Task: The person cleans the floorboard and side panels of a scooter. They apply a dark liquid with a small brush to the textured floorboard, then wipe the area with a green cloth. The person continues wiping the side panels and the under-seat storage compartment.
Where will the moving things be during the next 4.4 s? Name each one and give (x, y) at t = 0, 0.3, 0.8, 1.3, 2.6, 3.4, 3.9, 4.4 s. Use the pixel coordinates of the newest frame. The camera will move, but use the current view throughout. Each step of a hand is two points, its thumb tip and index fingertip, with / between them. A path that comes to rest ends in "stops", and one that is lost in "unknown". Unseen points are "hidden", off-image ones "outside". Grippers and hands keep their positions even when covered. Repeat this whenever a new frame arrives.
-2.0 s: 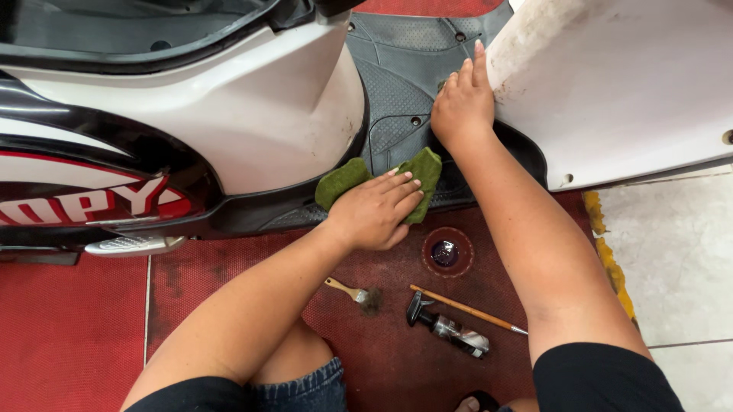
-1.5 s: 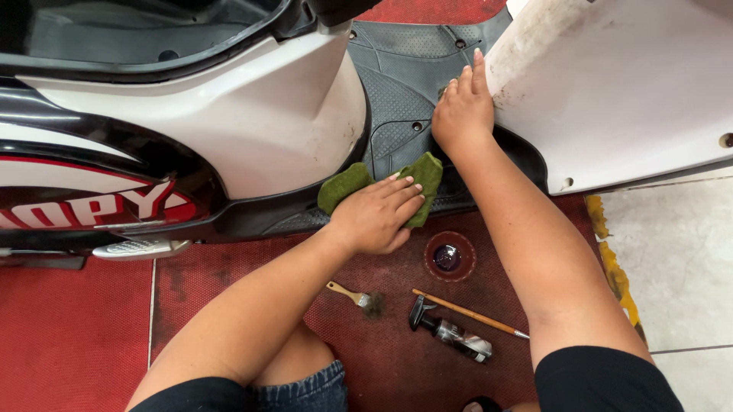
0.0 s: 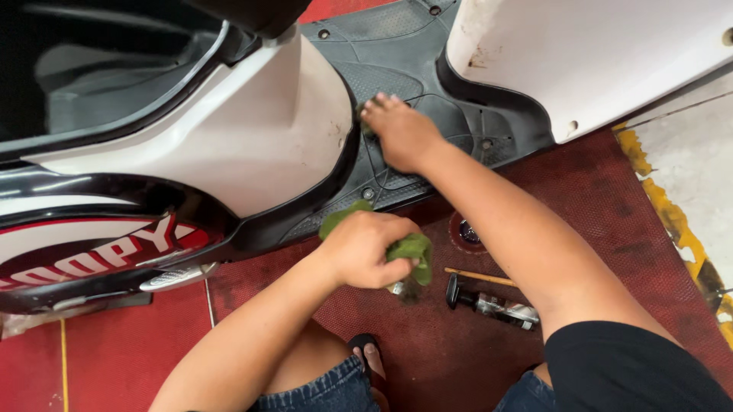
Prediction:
olive green cloth: (387, 238) (378, 138) (368, 65) (490, 130) (355, 168) (415, 173) (298, 188) (315, 207)
small grey-green applicator pad: (366, 121) (403, 171) (495, 203) (533, 220) (532, 237) (512, 239) (482, 199) (215, 81)
left hand: (408, 261)/(415, 240) (385, 187)/(388, 151) (395, 84)/(380, 66) (530, 143)/(514, 113) (353, 196)/(371, 161) (422, 202)/(444, 177) (306, 207)/(283, 175) (320, 221)/(303, 205)
right hand: (387, 132)/(362, 110) (427, 197)/(396, 180) (518, 213)/(495, 194) (548, 218)/(526, 215) (542, 238)/(532, 238) (514, 231)/(503, 230) (496, 191)/(481, 190) (254, 116)/(200, 69)

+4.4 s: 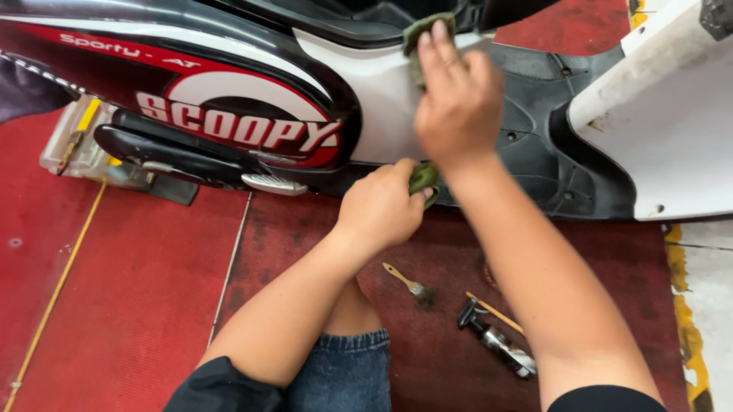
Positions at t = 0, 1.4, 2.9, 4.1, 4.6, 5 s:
olive green cloth: (424, 180) (420, 194) (371, 199) (502, 198) (668, 75) (695, 75)
small grey-green applicator pad: (426, 44) (353, 34) outside (467, 112) (451, 2) outside
left hand: (425, 192)/(412, 175) (423, 204)/(416, 185) (381, 201)/(367, 175) (463, 122)/(461, 118) (441, 18)/(436, 5) outside
right hand: (433, 83)/(425, 29) (364, 69)/(338, 23) (282, 18)/outside (525, 164)/(491, 120) (697, 62)/(709, 35) outside

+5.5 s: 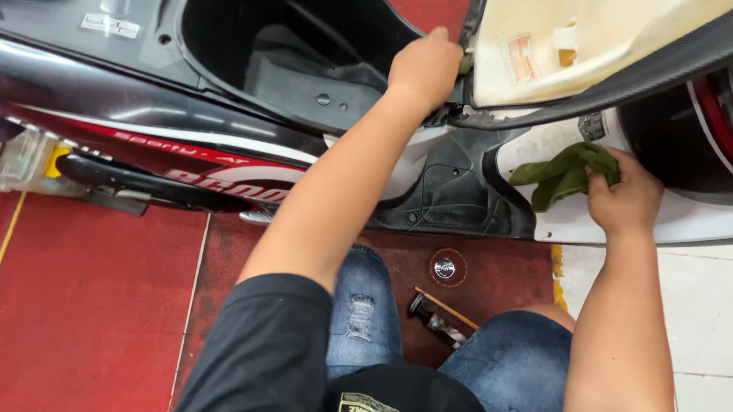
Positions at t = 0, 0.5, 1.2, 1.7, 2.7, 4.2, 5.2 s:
olive green cloth: (567, 173) (564, 174) (556, 181) (549, 180) (543, 179) stops
small grey-green applicator pad: (465, 63) (450, 92) (451, 94) (451, 96) (446, 94) hidden (448, 53)
left hand: (443, 62)/(448, 61) (439, 111)/(440, 102) (438, 88)/(440, 82) (434, 121)/(434, 118) (449, 102)/(439, 93) (438, 104)/(442, 105) (431, 61)/(442, 59)
right hand: (595, 169)/(599, 151) (589, 167)/(595, 152) (576, 173)/(582, 157) (566, 172)/(574, 158) (555, 171)/(565, 162) stops

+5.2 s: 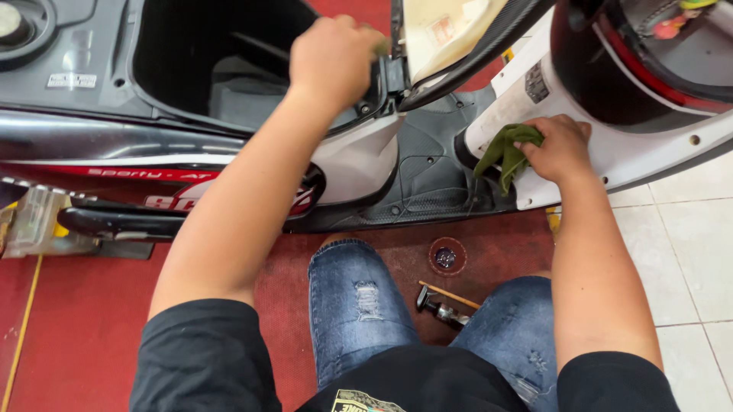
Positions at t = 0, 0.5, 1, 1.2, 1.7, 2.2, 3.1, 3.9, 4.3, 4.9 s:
olive green cloth: (507, 150) (507, 151) (508, 153) (507, 152) (506, 152) (506, 153) (505, 151) (504, 154) (507, 154) (400, 165)
small grey-green applicator pad: (380, 46) (383, 52) (386, 57) (387, 60) (383, 74) (379, 88) hidden hidden hidden (146, 90)
left hand: (367, 57)/(377, 53) (395, 114)/(389, 106) (384, 110)/(383, 104) (392, 72)/(388, 67) (384, 96)/(388, 89) (390, 116)/(380, 118) (371, 133)/(366, 128) (398, 111)/(391, 101) (369, 113)/(372, 111) (151, 110)/(157, 101)
right hand: (517, 143)/(523, 129) (516, 143)/(523, 130) (516, 144)/(522, 129) (516, 144)/(521, 129) (516, 144)/(521, 131) (514, 144)/(520, 131) (513, 143)/(519, 129) (516, 144)/(520, 132) (513, 141)/(520, 130) (432, 148)/(418, 133)

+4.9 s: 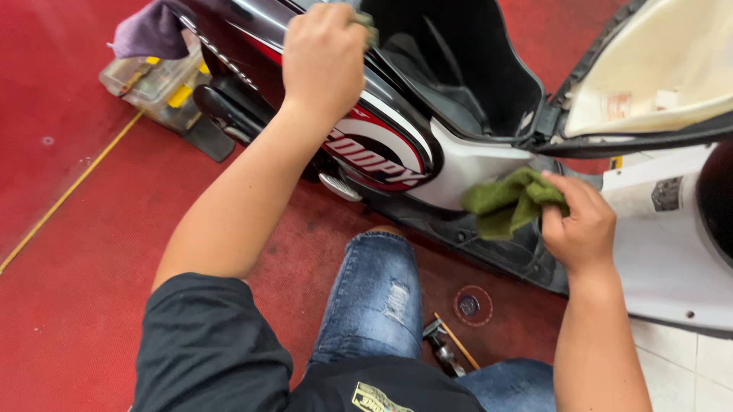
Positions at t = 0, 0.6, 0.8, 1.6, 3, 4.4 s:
olive green cloth: (513, 200) (435, 117) (427, 105) stops
small grey-green applicator pad: (364, 29) (335, 14) (321, 7) outside hidden (350, 5)
left hand: (357, 46)/(365, 41) (326, 21)/(331, 17) (351, 52)/(355, 51) (257, 3)/outside outside (340, 20)/outside
right hand: (553, 201)/(550, 182) (431, 79)/(426, 63) (422, 71)/(420, 60) (423, 74)/(428, 69) (423, 76)/(427, 76) (423, 77)/(427, 77)

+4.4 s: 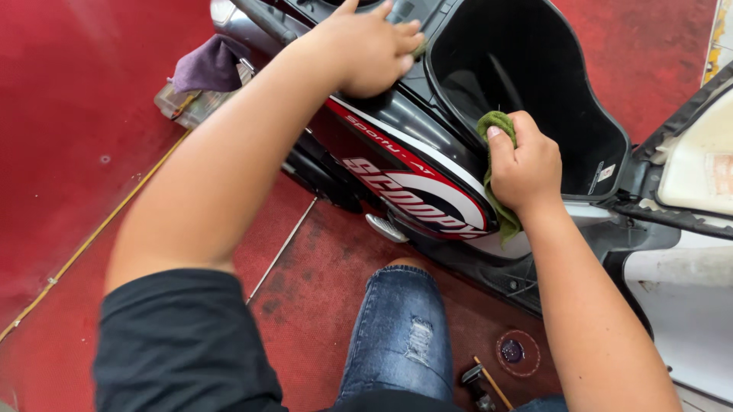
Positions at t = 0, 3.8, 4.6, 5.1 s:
small grey-green applicator pad: (417, 48) hidden (380, 4) (424, 7)
left hand: (405, 64)/(420, 37) (322, 0)/outside (367, 26)/(385, 3) (426, 51)/(433, 26)

